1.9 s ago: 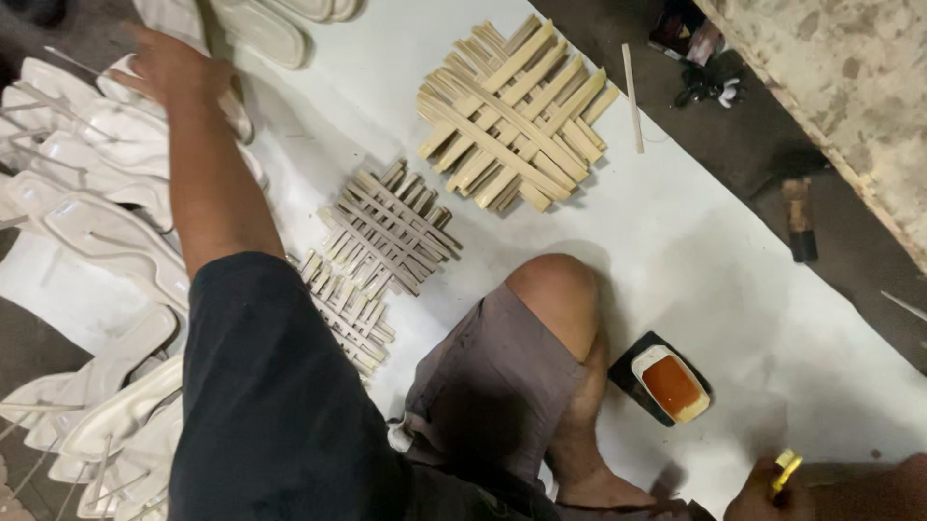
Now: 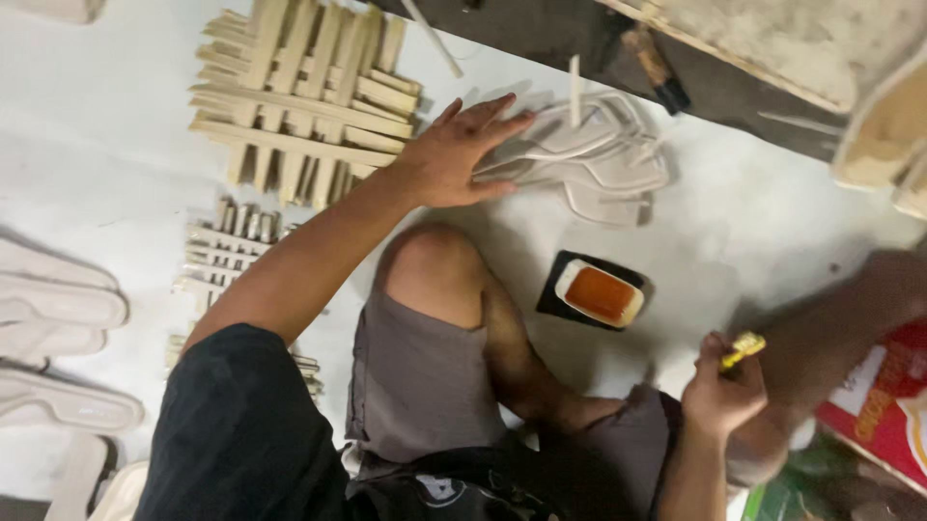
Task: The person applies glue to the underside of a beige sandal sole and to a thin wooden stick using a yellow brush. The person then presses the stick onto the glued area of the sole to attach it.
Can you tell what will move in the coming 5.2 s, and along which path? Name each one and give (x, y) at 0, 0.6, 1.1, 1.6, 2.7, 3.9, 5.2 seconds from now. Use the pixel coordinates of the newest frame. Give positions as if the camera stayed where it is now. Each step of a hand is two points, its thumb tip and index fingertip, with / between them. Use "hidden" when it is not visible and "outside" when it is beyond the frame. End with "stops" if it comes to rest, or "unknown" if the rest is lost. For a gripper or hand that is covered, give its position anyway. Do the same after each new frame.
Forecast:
yellow glue brush: (739, 352) (734, 358) (743, 392) (818, 455) (824, 449) (840, 500) (654, 331)
larger bunch of beige sandal soles: (582, 159) (559, 140) (559, 140) (559, 140) (598, 162) (775, 365) (761, 353)
pair of beige sandal soles: hidden outside (119, 112) (757, 311) (720, 280) stops
left hand: (490, 177)/(510, 113) outside (151, 178)/(91, 123) (688, 337)/(761, 338) (540, 208)/(556, 150) (778, 410)/(801, 390) (634, 253)/(636, 220)
right hand: (717, 339)/(717, 341) (722, 340)/(724, 344) (734, 371)/(738, 374) (807, 430)/(805, 430) (806, 424)/(801, 426) (836, 469)/(823, 470) (666, 358)/(665, 342)

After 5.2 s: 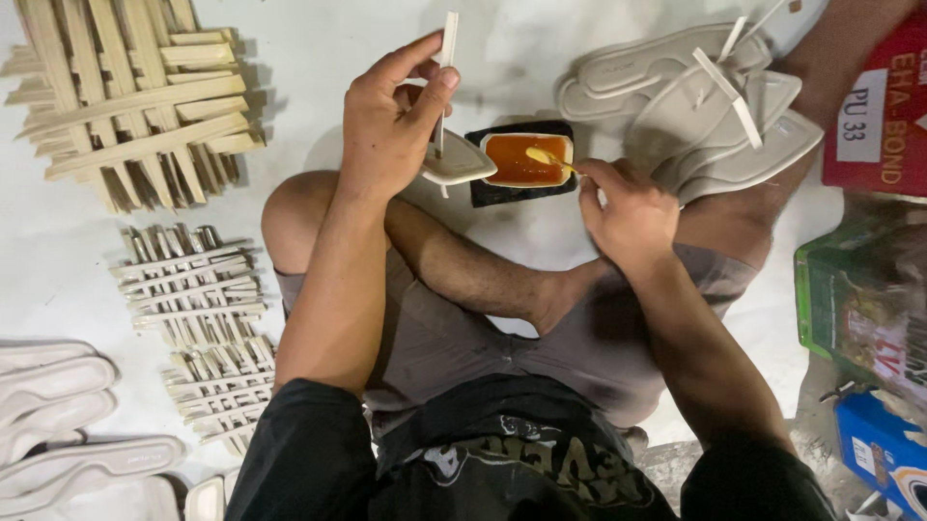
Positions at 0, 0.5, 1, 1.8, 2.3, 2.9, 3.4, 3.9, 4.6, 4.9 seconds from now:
yellow glue brush: (562, 164) (556, 174) (641, 222) (648, 261) (707, 217) (580, 185) (663, 212) (598, 180) (594, 209) (587, 230)
beige sandal sole with tan underside: (449, 156) (443, 187) (501, 286) (535, 332) (609, 217) (524, 249) (549, 244) (521, 240) (564, 247) (572, 259)
left hand: (452, 77)/(441, 39) (424, 92)/(431, 72) (517, 201)/(524, 185) (559, 246)/(562, 229) (560, 231)/(586, 202) (499, 240)/(539, 201) (525, 227)/(567, 213) (497, 212)/(526, 175) (566, 280)/(555, 211) (567, 287)/(562, 210)
right hand: (587, 186)/(579, 170) (579, 187)/(571, 171) (643, 233)/(649, 219) (634, 273)/(649, 245) (641, 234)/(647, 208) (590, 195)/(581, 172) (591, 197)/(580, 172) (619, 201)/(615, 180) (600, 237)/(607, 213) (601, 249)/(601, 230)

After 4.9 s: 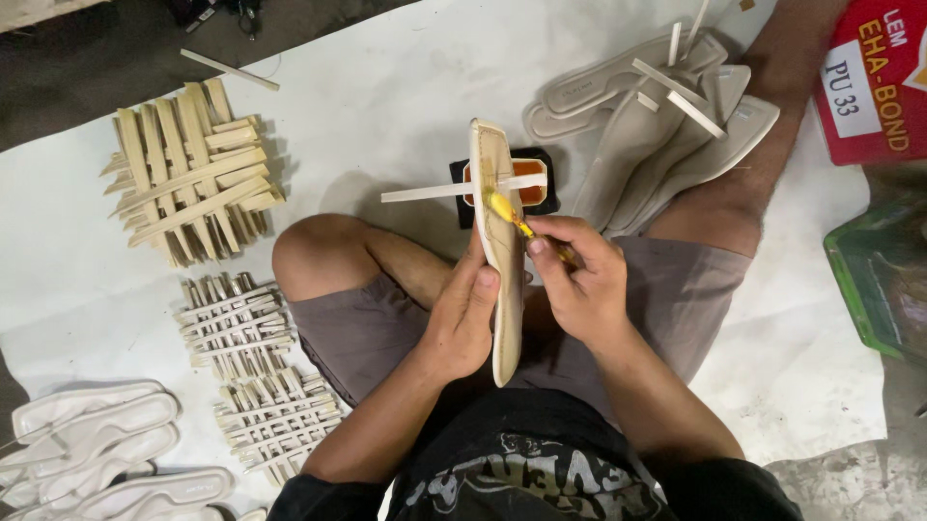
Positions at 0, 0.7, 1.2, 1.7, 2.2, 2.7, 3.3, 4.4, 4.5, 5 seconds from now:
yellow glue brush: (521, 226) (522, 278) (566, 297) (697, 168) (534, 184) (580, 224) (543, 257) (516, 296) (508, 271) (520, 266)
beige sandal sole with tan underside: (498, 249) (466, 225) (400, 200) (531, 304) (454, 252) (492, 265) (504, 262) (383, 212) (381, 211) (373, 206)
left hand: (488, 272)/(491, 209) (439, 250)/(458, 188) (398, 240)/(400, 176) (374, 228)/(403, 199) (405, 228)/(472, 216) (450, 255)/(496, 222) (467, 258)/(509, 225) (361, 255)/(375, 191) (370, 266)/(366, 196) (364, 262)/(378, 192)
right hand: (538, 241)/(535, 223) (534, 282)/(525, 266) (557, 304)/(548, 280) (637, 196)/(620, 178) (553, 192)/(546, 177) (599, 244)/(591, 222) (555, 266)/(549, 252) (538, 301)/(527, 287) (529, 285)/(523, 272) (540, 282)/(534, 263)

